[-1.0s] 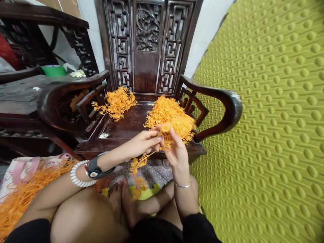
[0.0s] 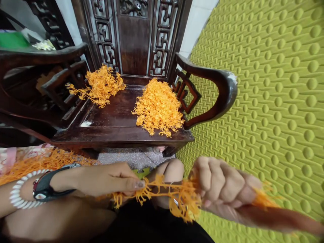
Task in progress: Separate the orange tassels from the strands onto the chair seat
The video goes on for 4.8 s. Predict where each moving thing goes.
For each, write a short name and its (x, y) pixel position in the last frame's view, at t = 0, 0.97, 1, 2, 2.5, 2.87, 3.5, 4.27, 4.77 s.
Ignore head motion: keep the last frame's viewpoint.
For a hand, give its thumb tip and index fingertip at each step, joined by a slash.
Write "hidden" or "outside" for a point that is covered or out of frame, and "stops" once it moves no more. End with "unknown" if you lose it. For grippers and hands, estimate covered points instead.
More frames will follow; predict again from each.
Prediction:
orange branching strand with tassels: (170, 192) (150, 142) (152, 144) (135, 133) (132, 133) (135, 126) (135, 123) (151, 162) (139, 190)
left hand: (144, 183)/(121, 195) (133, 144)/(146, 132) (133, 143)/(146, 132) (130, 125)/(133, 125) (128, 117)/(131, 126) (117, 109)/(111, 120) (110, 103)/(108, 111) (151, 159)/(153, 140) (156, 187)/(138, 201)
right hand: (308, 215)/(233, 201) (190, 122)/(168, 111) (192, 123)/(166, 112) (152, 139)/(150, 137) (136, 141)/(140, 137) (151, 144)/(150, 145) (196, 142)/(186, 128) (170, 117)/(168, 112) (254, 176)/(227, 186)

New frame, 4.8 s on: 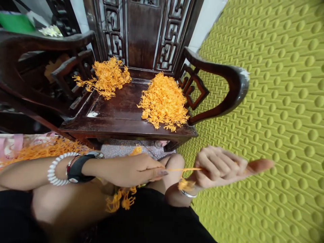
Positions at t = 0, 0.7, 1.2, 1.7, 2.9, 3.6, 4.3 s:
orange branching strand with tassels: (149, 177) (122, 150) (156, 139) (132, 158) (123, 163) (133, 121) (164, 135)
left hand: (168, 173)/(151, 185) (140, 113)/(143, 121) (162, 136)/(151, 146) (142, 143)/(132, 158) (139, 142)/(128, 155) (134, 101)/(141, 107) (143, 121)/(154, 120)
right hand: (261, 169)/(233, 177) (166, 84)/(167, 79) (186, 107)/(176, 135) (199, 101)/(198, 120) (276, 99)/(241, 116) (143, 128)/(146, 120) (180, 143)/(146, 120)

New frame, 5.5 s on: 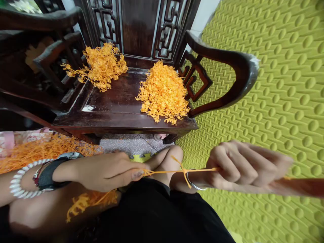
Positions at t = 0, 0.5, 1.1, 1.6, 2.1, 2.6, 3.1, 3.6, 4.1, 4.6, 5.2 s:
orange branching strand with tassels: (149, 174) (144, 183) (154, 147) (175, 167) (138, 142) (121, 126) (123, 116) (128, 135) (113, 137) (187, 150) (157, 135)
left hand: (137, 173)/(131, 184) (137, 178)/(120, 186) (162, 158)/(169, 140) (174, 167)/(161, 176) (143, 128)/(145, 141) (124, 106)/(126, 116) (123, 94)/(137, 97) (134, 94)/(140, 80) (124, 99)/(129, 91) (144, 139)/(145, 140) (158, 138)/(152, 148)

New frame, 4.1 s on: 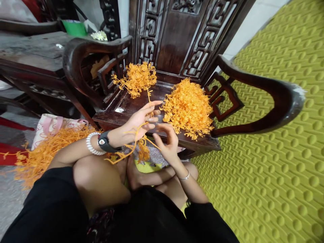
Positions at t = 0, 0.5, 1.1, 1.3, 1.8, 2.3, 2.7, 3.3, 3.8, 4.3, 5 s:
orange branching strand with tassels: (141, 138) (212, 167) (184, 145) (186, 138) (174, 126) (188, 147) (192, 163) (181, 146) (185, 167) (181, 153) (176, 144)
left hand: (156, 108)/(162, 102) (168, 146)/(168, 148) (186, 147)/(178, 155) (182, 129)/(180, 140) (172, 101)/(172, 113) (177, 118)/(163, 134) (169, 126)/(157, 141) (185, 131)/(182, 145) (195, 169)/(179, 173) (180, 145)/(173, 160) (182, 138)/(168, 150)
right hand: (157, 133)/(159, 124) (194, 147)/(186, 145) (176, 143)/(173, 161) (196, 137)/(181, 152) (207, 137)/(199, 147) (279, 158)/(236, 164) (303, 195)/(250, 196) outside/(263, 184) (302, 177)/(267, 197) (317, 146)/(269, 153) (187, 139)/(184, 142)

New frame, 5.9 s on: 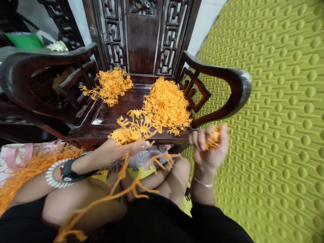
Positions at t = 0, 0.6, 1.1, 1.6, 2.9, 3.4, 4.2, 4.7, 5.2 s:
orange branching strand with tassels: (133, 148) (130, 122) (131, 121) (128, 115) (154, 117) (163, 138) (129, 123) (4, 113) outside
left hand: (144, 143)/(138, 149) (136, 115)/(124, 133) (137, 111)/(127, 130) (133, 103)/(132, 120) unknown

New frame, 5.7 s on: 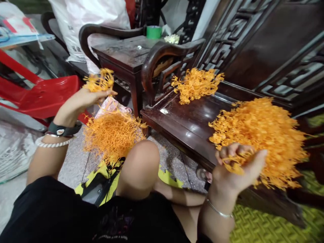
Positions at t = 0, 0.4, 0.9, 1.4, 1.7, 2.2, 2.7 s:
orange branching strand with tassels: (101, 84) (137, 107) (213, 156) (183, 169) (195, 169) (149, 120) (187, 128)
right hand: (270, 145)/(242, 155) (264, 139)/(241, 144) (295, 152)/(244, 171) (293, 237)/(257, 217) (204, 190)/(207, 200) (238, 239)/outside (279, 127)/(280, 129)

